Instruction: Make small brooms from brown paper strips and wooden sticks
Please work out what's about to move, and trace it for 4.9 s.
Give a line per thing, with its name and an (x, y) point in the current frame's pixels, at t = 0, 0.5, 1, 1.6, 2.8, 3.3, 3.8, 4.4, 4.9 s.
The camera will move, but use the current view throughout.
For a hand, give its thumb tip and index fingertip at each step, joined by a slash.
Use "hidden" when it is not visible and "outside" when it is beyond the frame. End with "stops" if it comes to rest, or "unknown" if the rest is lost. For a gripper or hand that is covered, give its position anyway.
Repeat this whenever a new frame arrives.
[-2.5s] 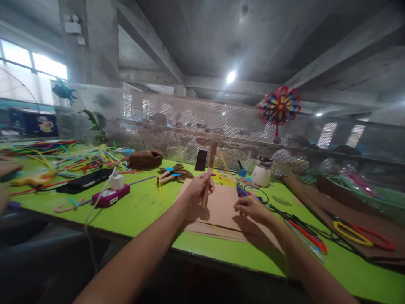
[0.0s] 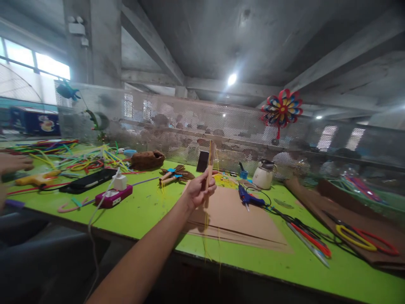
small paper broom with yellow string: (209, 174) (218, 179) (225, 188) (222, 186) (212, 184) (215, 189) (221, 182) (216, 176) (213, 174)
left hand: (210, 170)/(217, 174) (217, 176)/(224, 184) (227, 186)/(231, 199) (225, 183)/(232, 194) (217, 175)/(217, 185) (221, 181)/(221, 187) (224, 184)/(229, 182) (222, 183)/(222, 180) (220, 181)/(219, 178)

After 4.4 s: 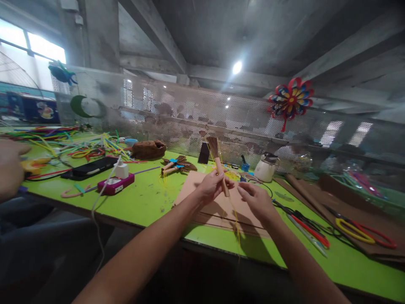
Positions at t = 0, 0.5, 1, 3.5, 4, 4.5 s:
small paper broom with yellow string: (220, 167) (216, 165) (223, 172) (205, 194) stops
left hand: (225, 174)/(225, 172) (224, 172)/(223, 169) (219, 168)/(217, 181) (221, 197)/(217, 202) unknown
right hand: (236, 189)/(235, 186) (222, 183)/(224, 192) (237, 185)/(239, 195) unknown

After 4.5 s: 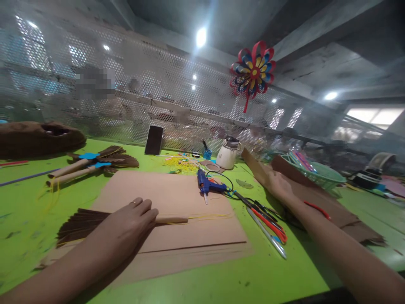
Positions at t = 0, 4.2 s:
right hand: (265, 184)/(265, 178) (268, 170)/(266, 171)

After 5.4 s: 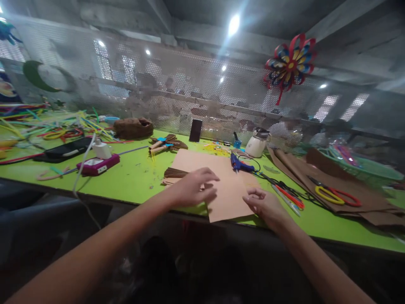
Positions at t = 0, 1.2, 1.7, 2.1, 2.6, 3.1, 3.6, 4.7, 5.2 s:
small brown paper sheet: (229, 201) (226, 192) (226, 193) (228, 193) (226, 198) (223, 197) (226, 198) (220, 197) (220, 202)
left hand: (214, 190)/(219, 183) (221, 193)/(208, 197) (220, 192)/(213, 193) (220, 196)/(218, 188) (219, 203)/(216, 195) (212, 201)/(212, 194) (215, 198)/(220, 187) (213, 197)/(219, 191) (218, 195)/(215, 200)
right hand: (243, 197)/(247, 195) (237, 200)/(237, 194) (235, 200)/(233, 189) (237, 203)/(241, 202) (237, 205)/(234, 206) (234, 200)/(236, 200) (234, 200)/(231, 193) (228, 197)/(228, 202) (222, 197)/(224, 204)

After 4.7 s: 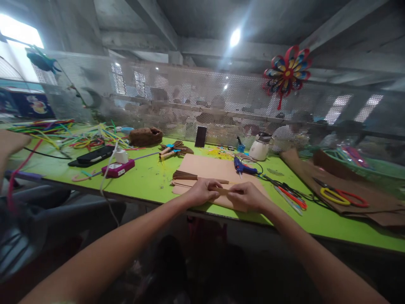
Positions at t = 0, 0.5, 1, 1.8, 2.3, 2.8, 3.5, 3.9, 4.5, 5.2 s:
small brown paper sheet: (223, 196) (223, 200) (220, 204) (222, 203) (222, 201) (219, 203) (222, 203) (216, 202) (223, 205) (227, 190)
left hand: (217, 196)/(222, 191) (221, 194)/(219, 199) (221, 196)/(219, 201) (222, 220)/(222, 215) (221, 222)/(223, 216) (211, 218)/(217, 216) (203, 214)/(210, 211) (201, 216)/(209, 210) (208, 202)/(214, 194) (230, 185)/(222, 190)
right hand: (230, 196)/(230, 200) (225, 196)/(227, 203) (224, 211)/(219, 211) (224, 221)/(221, 212) (226, 226)/(221, 209) (229, 227)/(224, 209) (243, 231)/(241, 212) (233, 202)/(238, 203) (234, 203)/(237, 205) (286, 184)/(287, 189)

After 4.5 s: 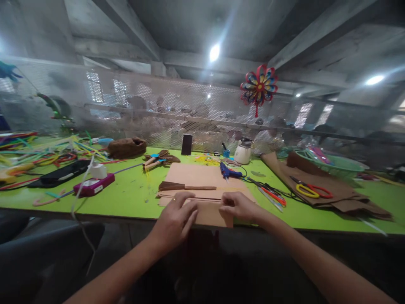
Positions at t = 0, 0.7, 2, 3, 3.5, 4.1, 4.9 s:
small brown paper sheet: (212, 213) (214, 197) (216, 198) (216, 198) (216, 198) (216, 199) (219, 207)
red and black utility knife: (273, 195) (272, 193) (275, 204) (275, 205) (274, 206) (274, 208) (252, 214)
left hand: (196, 211)/(202, 202) (217, 192)/(210, 198) (214, 193)/(212, 198) (213, 192)/(212, 198) (215, 192)/(212, 197) (214, 192)/(213, 197) (219, 201)/(222, 202)
right hand: (222, 209)/(225, 211) (268, 185)/(270, 190) (278, 214)/(268, 203) (279, 215)/(269, 204) (279, 217)/(269, 206) (277, 218)/(267, 209) (254, 220)/(245, 211)

